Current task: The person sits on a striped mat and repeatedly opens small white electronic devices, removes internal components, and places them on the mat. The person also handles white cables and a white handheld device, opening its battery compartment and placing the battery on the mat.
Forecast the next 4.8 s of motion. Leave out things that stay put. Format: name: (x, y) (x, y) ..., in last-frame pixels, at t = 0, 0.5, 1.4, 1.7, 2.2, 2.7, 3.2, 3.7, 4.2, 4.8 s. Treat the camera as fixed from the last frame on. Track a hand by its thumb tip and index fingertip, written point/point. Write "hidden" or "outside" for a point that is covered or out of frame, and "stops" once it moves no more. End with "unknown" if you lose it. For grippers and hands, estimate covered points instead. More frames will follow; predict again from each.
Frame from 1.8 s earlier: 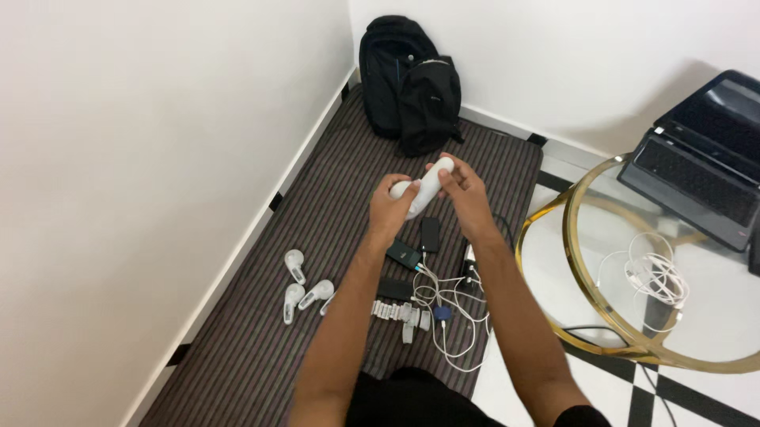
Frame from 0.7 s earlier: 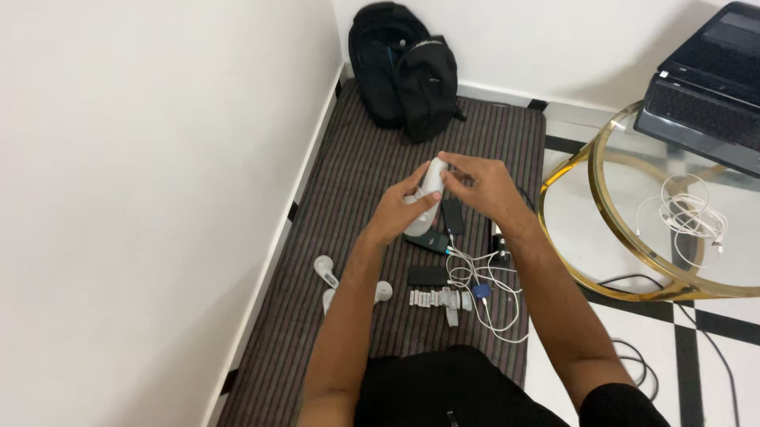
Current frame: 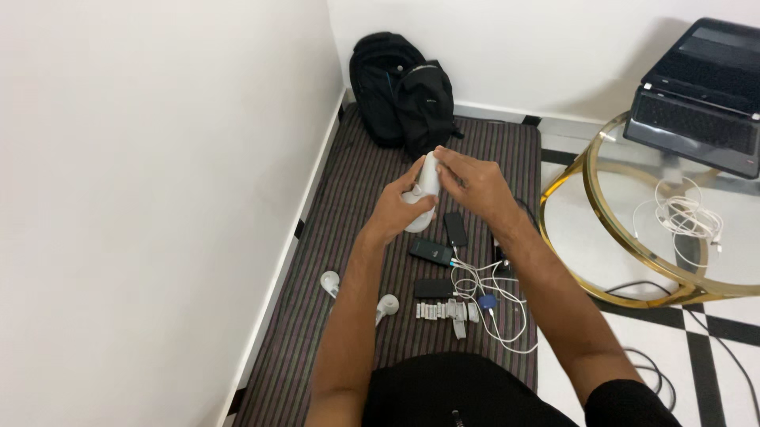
white handheld controller: (424, 193) (426, 187) (427, 167) (429, 176) (425, 174) (410, 168) (413, 175) (411, 187) (402, 196) (386, 210)
white battery holder: hidden hidden (438, 155) (440, 157) (441, 160) (438, 163) (438, 164) (435, 172) (424, 180) (406, 188)
red AA battery: hidden hidden hidden hidden hidden (433, 162) (433, 163) (430, 171) (420, 179) (402, 189)
left hand: (435, 201)/(426, 156) (434, 200)/(426, 158) (442, 185)/(424, 149) (432, 177)/(425, 150) (430, 179)/(416, 152) (416, 174)/(399, 149) (414, 175)/(407, 155) (416, 183)/(407, 170) (406, 188)/(395, 178) (386, 194)/(384, 193)
right hand: (440, 168)/(438, 149) (441, 168)/(433, 145) (429, 167)/(442, 147) (433, 167)/(443, 148) (435, 166)/(439, 155) (443, 163)/(441, 155) (446, 165)/(441, 160) (444, 172)/(437, 168) (433, 179)/(425, 176) (412, 188)/(409, 185)

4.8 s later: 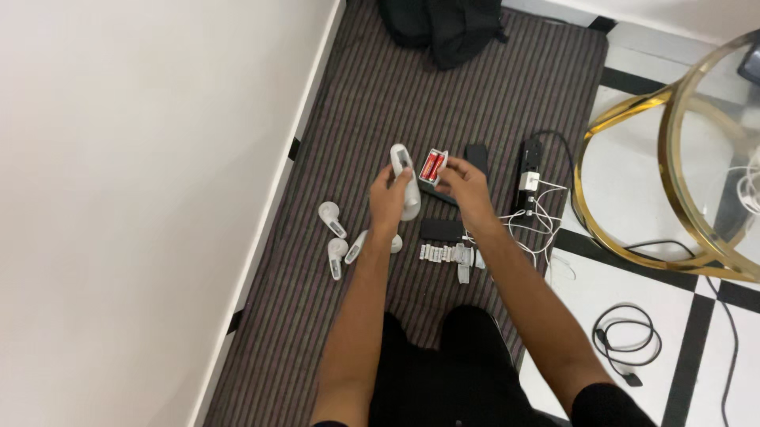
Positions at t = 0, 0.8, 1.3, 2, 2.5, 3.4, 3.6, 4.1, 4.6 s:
white handheld controller: (405, 180) (387, 196) (386, 201) (383, 207) stops
white battery holder: (433, 166) (403, 179) (400, 188) (399, 191) (400, 208) (405, 232) (404, 232) (407, 231) (411, 228)
red AA battery: (429, 166) (400, 178) (398, 188) (396, 191) (398, 210) hidden hidden (404, 232) (404, 231)
left hand: (407, 171)/(404, 165) (387, 182)/(382, 176) (389, 191)/(380, 182) (395, 193)/(397, 184) (396, 208)/(401, 207) (400, 230)/(405, 232) (399, 227)/(406, 231) (400, 227)/(407, 225) (395, 225)/(407, 221)
right hand: (442, 168)/(437, 160) (409, 178)/(406, 176) (403, 186)/(403, 182) (400, 195)/(402, 188) (401, 214)/(403, 203) (404, 236)/(406, 225) (404, 235)/(406, 224) (407, 233)/(412, 224) (411, 233)/(415, 223)

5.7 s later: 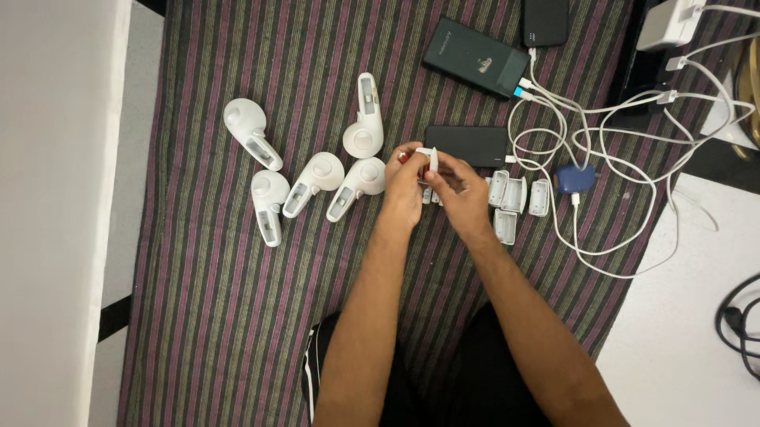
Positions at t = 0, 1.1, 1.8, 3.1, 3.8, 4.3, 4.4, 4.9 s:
white battery holder: (427, 161) (442, 148) (442, 151) (465, 144) (471, 141) (476, 137) (474, 140) (459, 125)
left hand: (423, 153)/(420, 143) (436, 149)/(430, 130) (442, 150)/(449, 140) (457, 152)/(466, 130) (464, 149)/(474, 125) (475, 153)/(476, 125) (474, 153)/(477, 128) (454, 135)/(449, 106)
right hand: (428, 176)/(432, 153) (444, 163)/(447, 144) (444, 168)/(448, 146) (473, 147)/(461, 125) (478, 147)/(469, 130) (484, 133)/(476, 122) (484, 135)/(475, 124) (468, 136)/(474, 101)

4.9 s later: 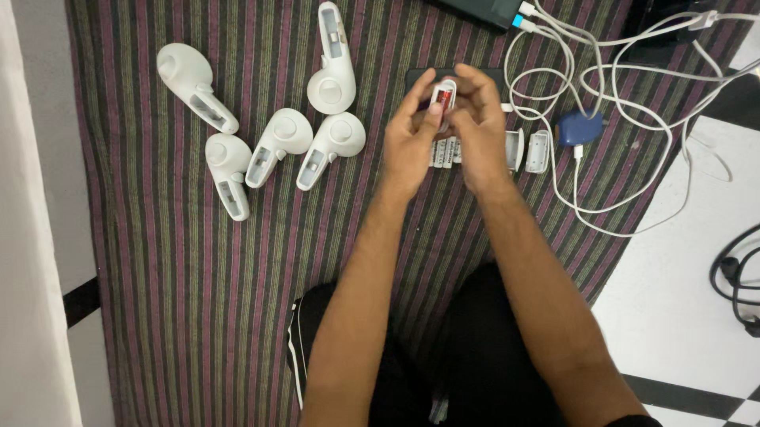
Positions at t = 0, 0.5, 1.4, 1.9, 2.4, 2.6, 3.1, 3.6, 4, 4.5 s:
white battery holder: (443, 100) (427, 109) (437, 109) (429, 94) (421, 107) (421, 100) (417, 101) (437, 89) (447, 98) (450, 96)
left hand: (437, 111)/(432, 78) (407, 93)/(431, 87) (433, 110)/(435, 102) (419, 91)/(417, 71) (425, 92)/(424, 90) (430, 86)/(424, 85) (425, 93)/(416, 93) (432, 93)/(447, 62) (451, 117)/(457, 77) (457, 118)/(459, 74)
right hand: (452, 111)/(458, 72) (439, 108)/(442, 81) (449, 102)/(436, 103) (454, 97)/(440, 74) (432, 105)/(427, 84) (436, 105)/(431, 82) (431, 105)/(425, 82) (444, 99)/(440, 65) (460, 95)/(444, 79) (458, 91)/(437, 74)

